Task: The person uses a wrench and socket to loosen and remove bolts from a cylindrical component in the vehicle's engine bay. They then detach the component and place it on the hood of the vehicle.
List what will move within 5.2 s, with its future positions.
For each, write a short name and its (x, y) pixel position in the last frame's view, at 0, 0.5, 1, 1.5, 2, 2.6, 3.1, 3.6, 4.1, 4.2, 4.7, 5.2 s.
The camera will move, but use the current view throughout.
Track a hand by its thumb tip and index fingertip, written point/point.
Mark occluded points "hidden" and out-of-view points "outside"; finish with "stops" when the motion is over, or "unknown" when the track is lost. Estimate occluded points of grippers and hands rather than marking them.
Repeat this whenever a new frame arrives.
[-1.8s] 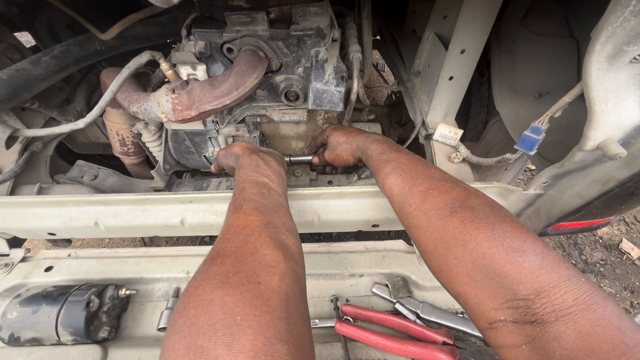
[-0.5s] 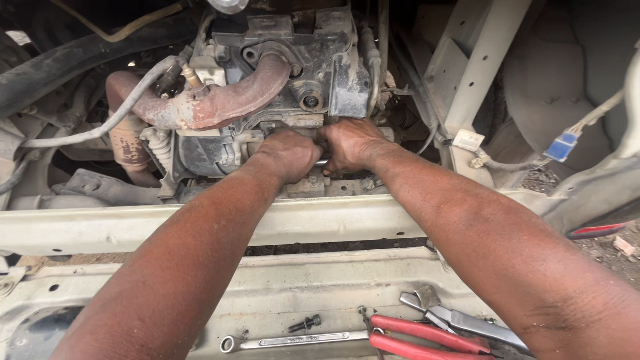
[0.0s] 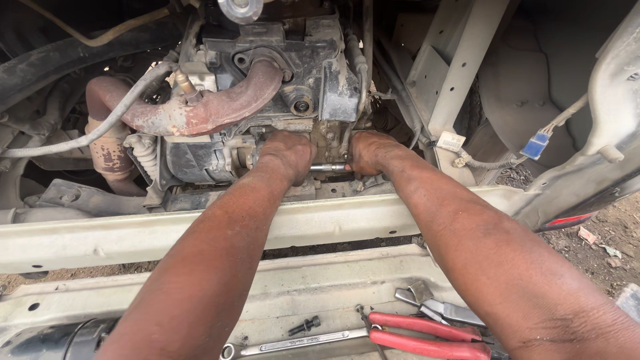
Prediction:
chrome ratchet wrench: (445, 309) (445, 309) (487, 325) (491, 320) (433, 130) (370, 120) (368, 139) (369, 139) (370, 139) (370, 142) (362, 141) (363, 143)
chrome socket with extension bar: (314, 167) (334, 171) (338, 169) (335, 166) (332, 166) (335, 169) (336, 170) (335, 171) (337, 172) (282, 169) stops
left hand: (295, 170)/(297, 164) (314, 174)/(321, 170) (318, 171)/(323, 164) (314, 167)/(323, 157) (312, 169)/(319, 159) (312, 175)/(321, 165) (316, 178)/(321, 168) (316, 180)/(324, 164) (323, 179)/(331, 166) (327, 178)/(334, 164) (326, 170)/(339, 157) (330, 171)/(340, 163)
right hand: (348, 174)/(358, 168) (351, 171)/(351, 170) (547, 336)/(525, 325) outside/(560, 350) (385, 148)/(387, 137) (349, 143)/(359, 160) (349, 155)/(350, 158) (360, 107)/(355, 111) (372, 86)/(371, 103) (372, 92)/(375, 112) (371, 104)/(374, 123) (372, 102)/(374, 133)

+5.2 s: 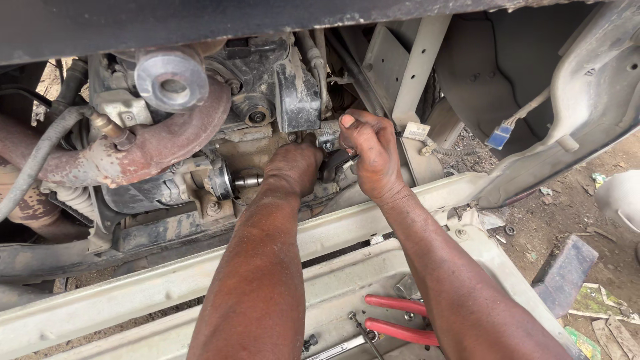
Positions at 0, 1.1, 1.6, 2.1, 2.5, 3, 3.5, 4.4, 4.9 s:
chrome ratchet wrench: (342, 156) (341, 142) (348, 141) (338, 145) (344, 140) (347, 138) (332, 137) (358, 140) (359, 142)
chrome socket with extension bar: (255, 180) (240, 176) (319, 171) (301, 177) (270, 177) stops
left hand: (305, 175)/(314, 164) (310, 165)/(319, 152) (314, 167)/(323, 153) (304, 155)/(297, 152) (335, 143)/(333, 147) (337, 144)/(334, 153) (326, 153)/(322, 163) (312, 167)/(309, 179) (311, 168)/(307, 181)
right hand: (349, 117)/(353, 144) (348, 109)/(332, 113) (345, 133)/(358, 121) (337, 136)/(348, 123) (339, 131)/(351, 127) (350, 80)/(346, 127) (326, 108)/(338, 136) (329, 168)/(342, 170) (338, 173)/(347, 165)

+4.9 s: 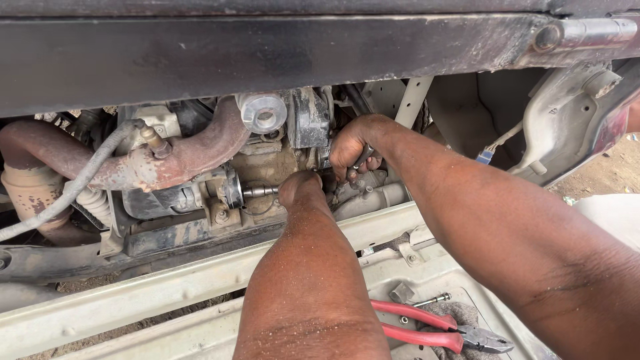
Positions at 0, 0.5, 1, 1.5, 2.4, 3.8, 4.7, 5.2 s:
chrome ratchet wrench: (361, 159) (361, 164) (351, 179) (344, 182) (330, 174) (345, 188) (341, 189) (341, 182)
chrome socket with extension bar: (272, 190) (272, 191) (269, 195) (271, 194) (271, 187) (284, 187) (289, 187) (284, 186)
left hand: (312, 180)/(307, 193) (312, 181)/(307, 194) (311, 181)/(306, 195) (311, 181)/(306, 197) (309, 180)/(301, 191) (263, 177)/(266, 175) (275, 211)/(290, 202) (252, 197)/(254, 193)
right hand: (341, 186)/(350, 179) (345, 180)/(353, 181) (341, 186)/(349, 188) (340, 189)/(353, 191) (310, 186)/(323, 176) (344, 198)/(320, 175) (334, 211)/(320, 178) (337, 196)/(322, 182)

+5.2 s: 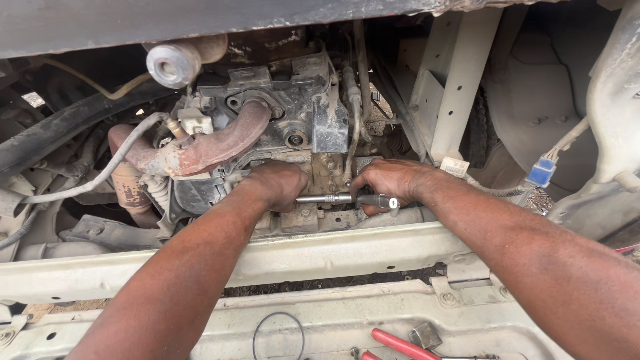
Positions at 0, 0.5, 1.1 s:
left hand: (280, 207)/(283, 204) (286, 204)/(294, 199) (292, 207)/(300, 199)
right hand: (367, 214)/(355, 199) (364, 219)/(354, 196) (387, 225)/(372, 211)

